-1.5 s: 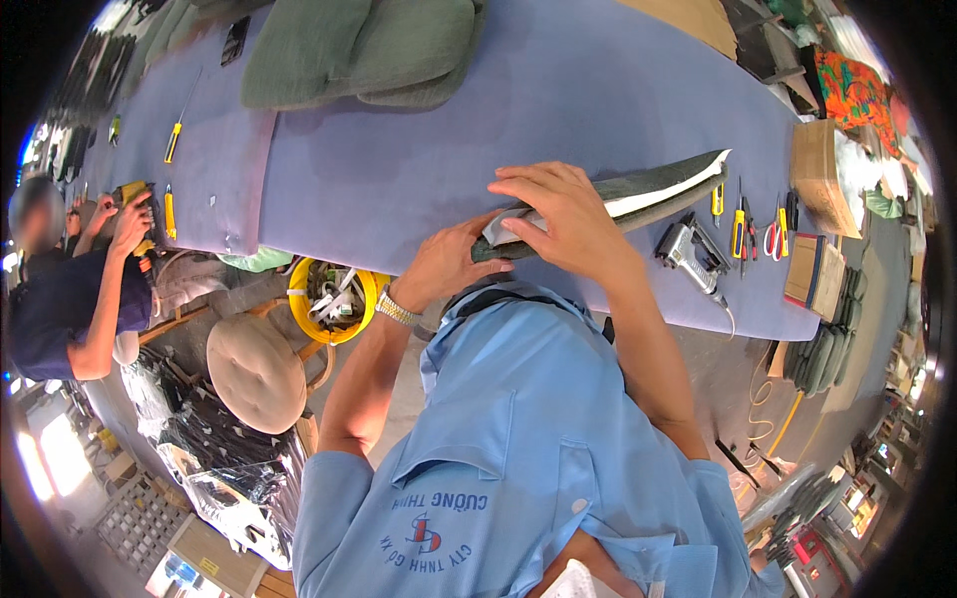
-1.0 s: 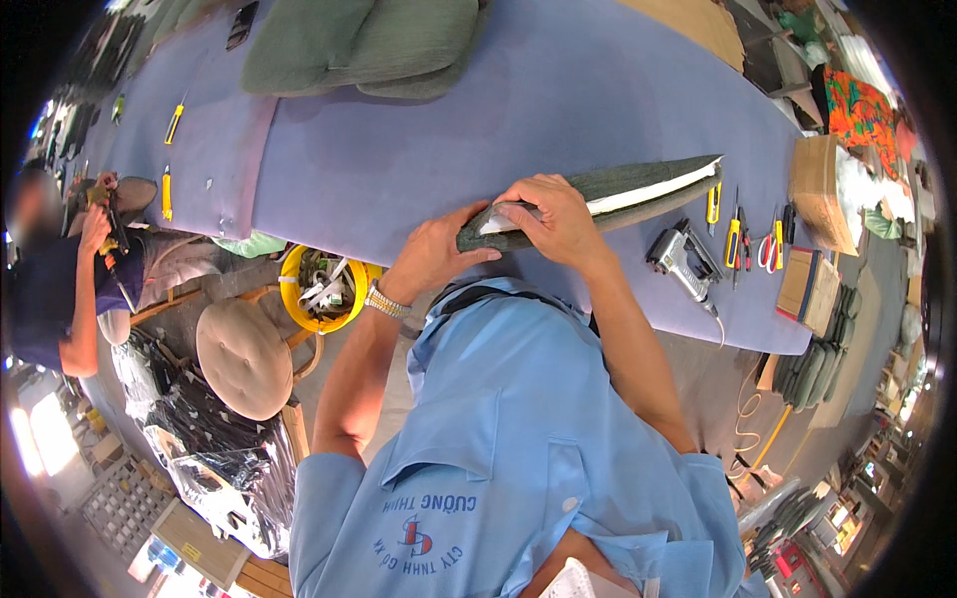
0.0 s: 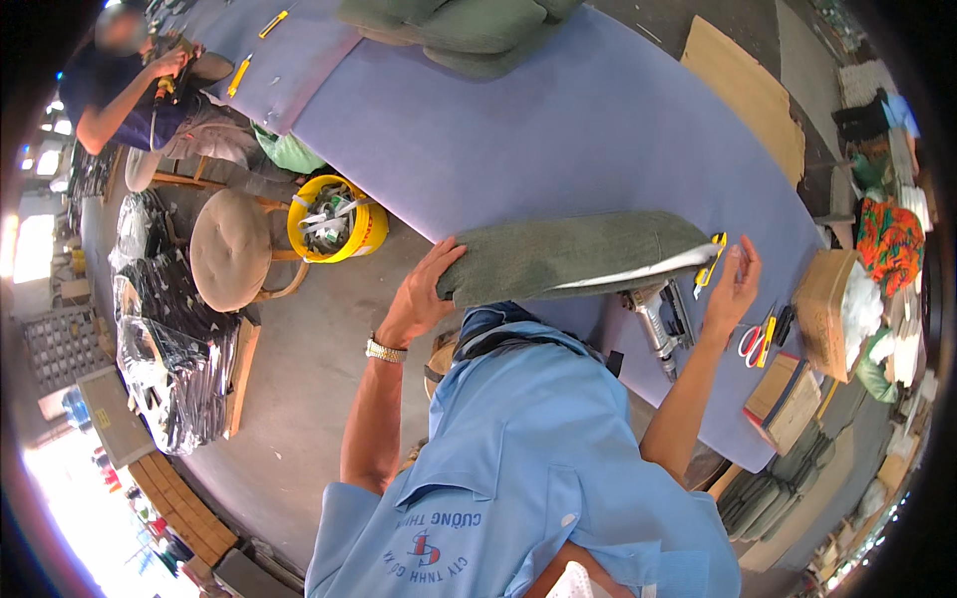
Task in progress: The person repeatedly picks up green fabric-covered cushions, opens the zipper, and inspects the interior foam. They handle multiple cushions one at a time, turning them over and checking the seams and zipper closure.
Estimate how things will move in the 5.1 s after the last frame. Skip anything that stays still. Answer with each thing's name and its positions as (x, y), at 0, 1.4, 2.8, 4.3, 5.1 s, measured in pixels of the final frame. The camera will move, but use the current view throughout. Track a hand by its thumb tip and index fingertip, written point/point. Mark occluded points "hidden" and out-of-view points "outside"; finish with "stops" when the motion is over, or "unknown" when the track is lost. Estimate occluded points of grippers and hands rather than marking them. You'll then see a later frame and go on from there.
green fabric cushion: (576, 256) (530, 185) (530, 185) (530, 185) (555, 210)
left hand: (465, 298)/(462, 246) (456, 364)/(458, 355) (462, 406)/(452, 376) (391, 332)/(384, 305) (448, 214)/(434, 216)
right hand: (732, 247)/(732, 237) (588, 321)/(584, 311) (602, 421)/(602, 412) (614, 406)/(610, 394) (657, 202)/(671, 203)

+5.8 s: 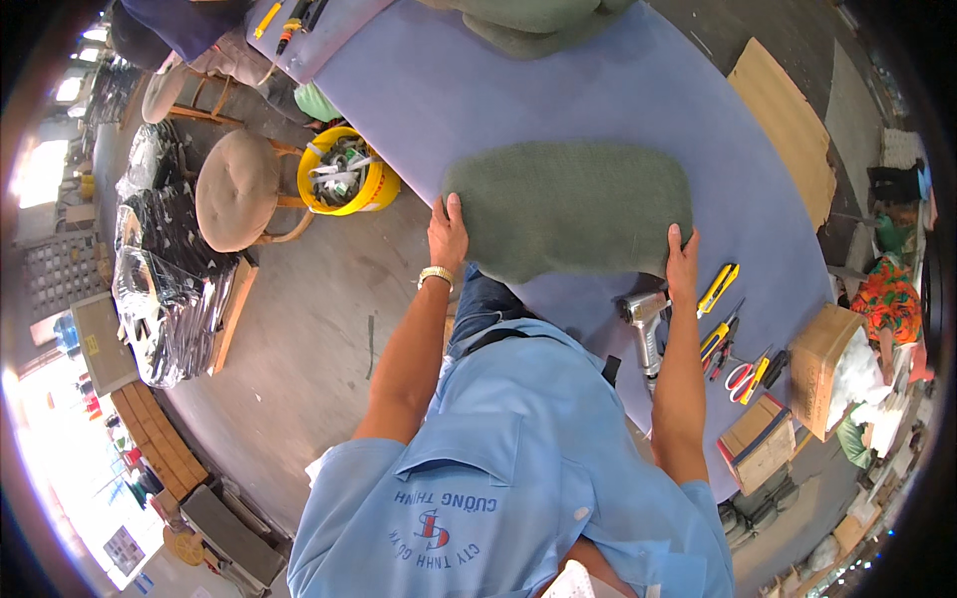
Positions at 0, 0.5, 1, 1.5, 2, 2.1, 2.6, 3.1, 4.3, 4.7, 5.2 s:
green fabric cushion: (567, 208) (568, 204) (571, 203) (569, 203) (567, 202) (566, 202) (565, 203) (565, 201) (583, 160) (581, 168) (574, 233)
left hand: (453, 195)/(438, 195) (451, 194)/(450, 196) (456, 193)/(451, 194) (456, 193)/(450, 196) (450, 207)/(454, 211) (450, 206)/(455, 208) (451, 205)/(458, 213) (451, 205)/(457, 209) (406, 167)/(428, 161) (411, 181)/(429, 171) (456, 215)/(455, 220)
right hand: (676, 226)/(684, 220) (680, 222)/(687, 219) (680, 222)/(687, 220) (681, 222)/(686, 218) (678, 222)/(687, 221) (679, 222)/(686, 219) (680, 222)/(686, 219) (680, 222)/(686, 220) (713, 163)/(714, 152) (708, 158)/(709, 144) (693, 240)/(687, 236)

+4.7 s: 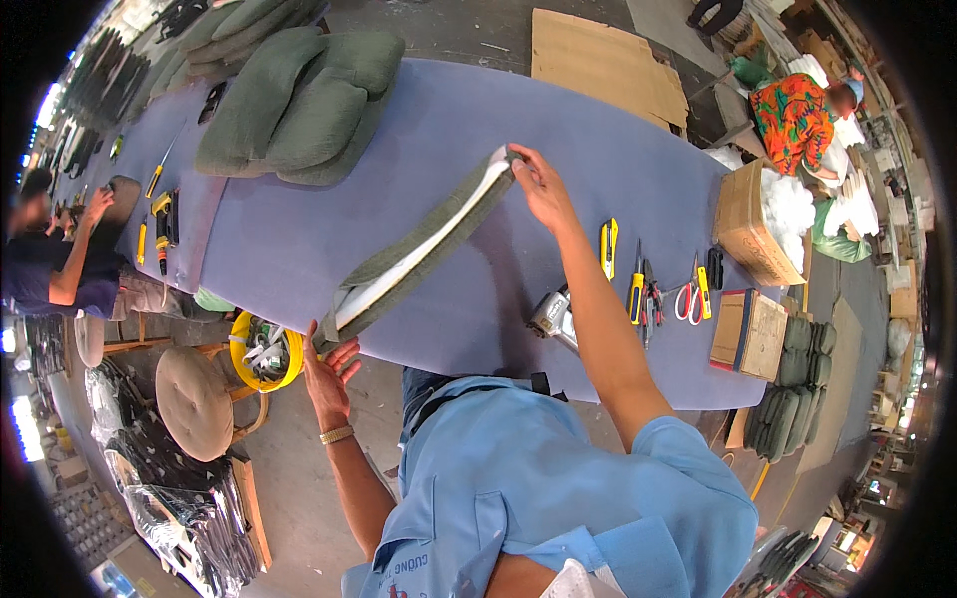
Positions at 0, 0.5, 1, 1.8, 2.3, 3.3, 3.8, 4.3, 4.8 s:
green fabric cushion: (422, 248) (456, 302) outside (383, 232) (344, 34) (418, 192) (436, 206) (423, 195) (340, 57)
left hand: (306, 340)/(318, 322) (361, 341)/(367, 344) (345, 191)/(404, 161) (228, 140)/(246, 144) (226, 156)/(235, 156) (323, 157)/(343, 169) (321, 166)/(331, 179) (318, 216)/(331, 225) (313, 234)/(323, 238)
right hand: (515, 162)/(512, 148) (554, 233)/(552, 231) (580, 256)/(602, 166) (442, 331)/(466, 308) (395, 129)/(408, 125) (450, 276)/(472, 276) (436, 306)/(451, 312) (438, 269)/(470, 269) (371, 162)/(412, 154)

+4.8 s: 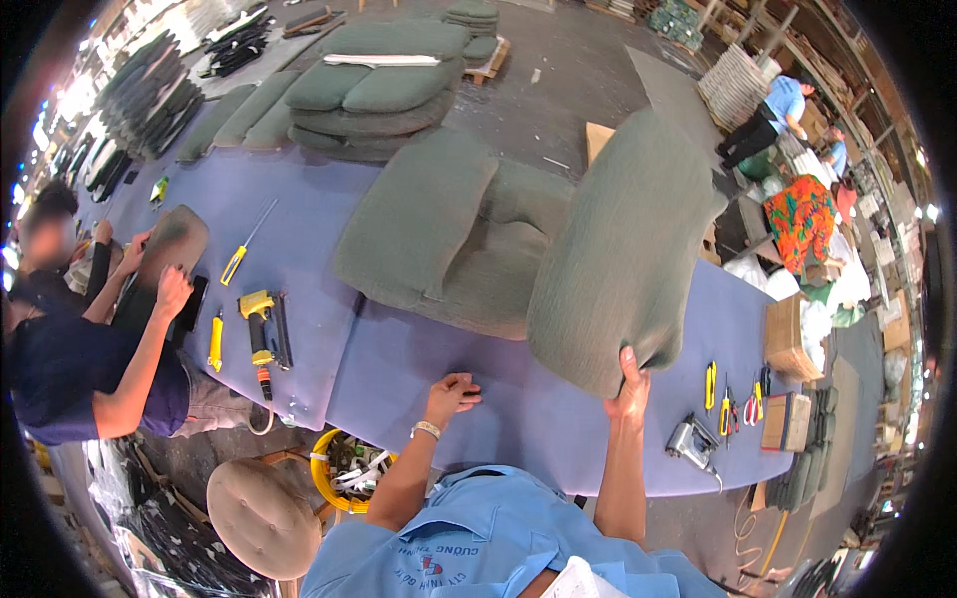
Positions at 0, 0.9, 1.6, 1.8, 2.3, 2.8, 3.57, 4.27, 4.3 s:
green fabric cushion: (625, 251) (518, 247) stops
green cushion with white lining: (392, 42) (392, 42) (392, 42) (392, 42) (392, 42) (392, 42) outside (681, 512) (681, 515)
left hand: (469, 377)/(471, 378) (471, 363)/(475, 368) (473, 435)/(476, 433) (450, 421)/(451, 418) (347, 297)/(346, 288) (358, 306)/(358, 295) (356, 292)/(350, 285) (548, 410)/(557, 387) (576, 423)/(588, 398)
right hand: (624, 350)/(625, 333) (545, 321)/(551, 307) (579, 472)/(573, 467) (577, 461)/(569, 460) (574, 219)/(563, 227) (482, 49)/(491, 65) outside (706, 435)/(733, 419) (700, 443)/(728, 425)

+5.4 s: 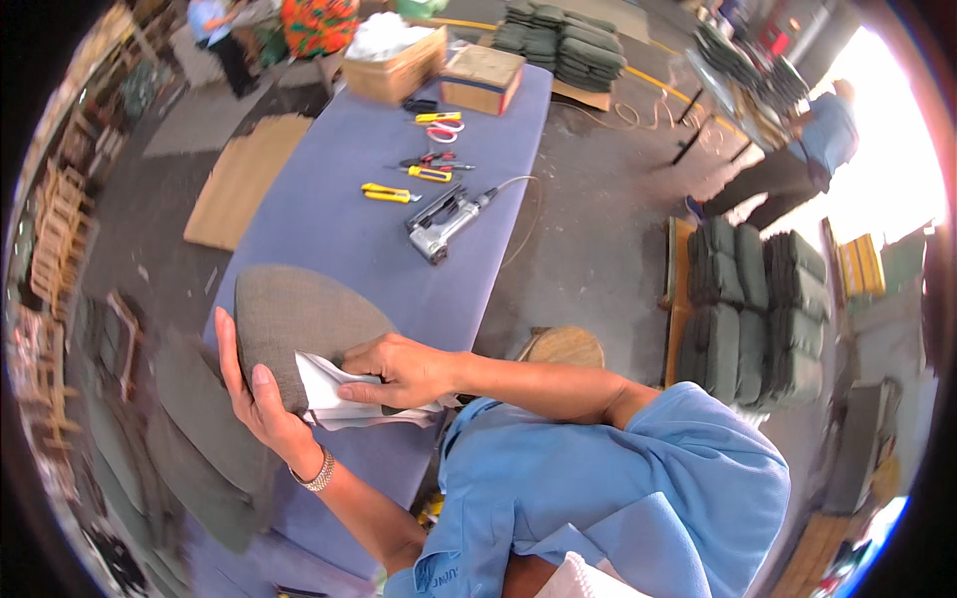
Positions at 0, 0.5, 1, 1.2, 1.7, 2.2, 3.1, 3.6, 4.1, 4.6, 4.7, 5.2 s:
green cushion with white lining: (317, 326) (298, 331) (311, 361) (312, 366) (348, 427) (380, 259) (413, 272) (378, 270) (398, 244) (358, 212) (365, 207) (360, 238)
left hand: (251, 372)/(230, 323) (224, 362)/(210, 336) (208, 333)/(202, 319) (213, 327)/(205, 318) (245, 425)/(227, 420) (308, 192)/(290, 192) (394, 167)/(373, 154) (373, 249)/(346, 250) (367, 220)/(355, 221) (383, 180)/(347, 168) (388, 177)/(344, 151) (346, 195)/(302, 153)
right hand: (345, 397)/(354, 390) (355, 345)/(360, 339) (439, 199)/(429, 177) (440, 193)/(425, 176) (439, 165)/(435, 146) (424, 173)/(416, 161) (382, 159)/(370, 158) (329, 147)/(336, 190) (327, 134)/(333, 183) (264, 142)/(257, 182) (275, 145)/(260, 178) (310, 114)/(299, 123)

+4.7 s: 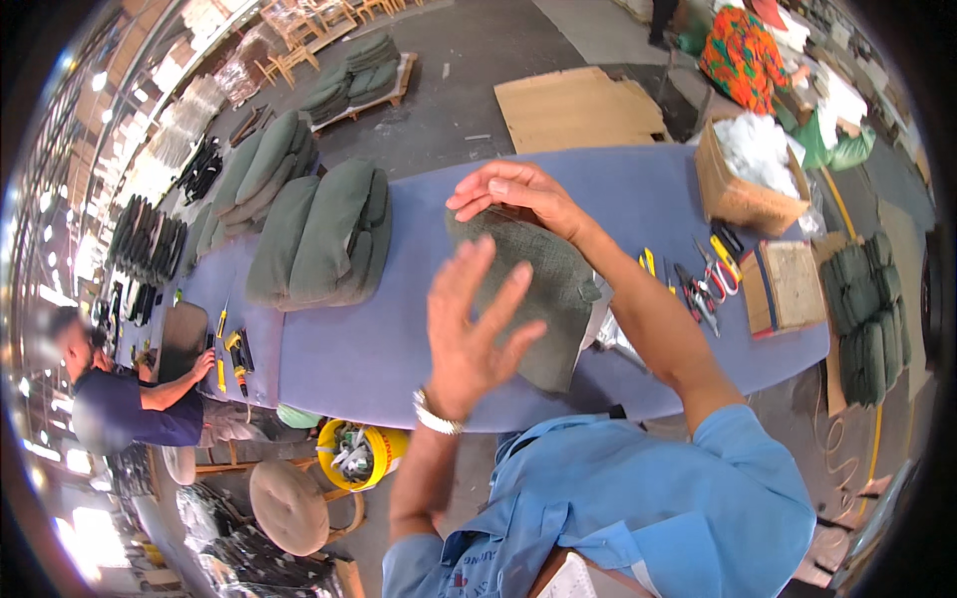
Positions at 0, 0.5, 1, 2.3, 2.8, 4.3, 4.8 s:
green cushion with white lining: (535, 292) (538, 293) (471, 311) (510, 314) (507, 307) (465, 318) (474, 306)
left hand: (539, 319)/(523, 263) (509, 281)/(516, 206) (445, 290)/(413, 249) (460, 312)/(449, 292) (456, 292)/(447, 274) (464, 365)/(407, 334) (470, 348)/(429, 313)
right hand: (489, 179)/(455, 192) (582, 166)/(566, 162) (469, 279)/(477, 271) (462, 268)/(467, 296) (467, 289)/(485, 296) (488, 216)/(483, 255) (472, 221)/(480, 245)

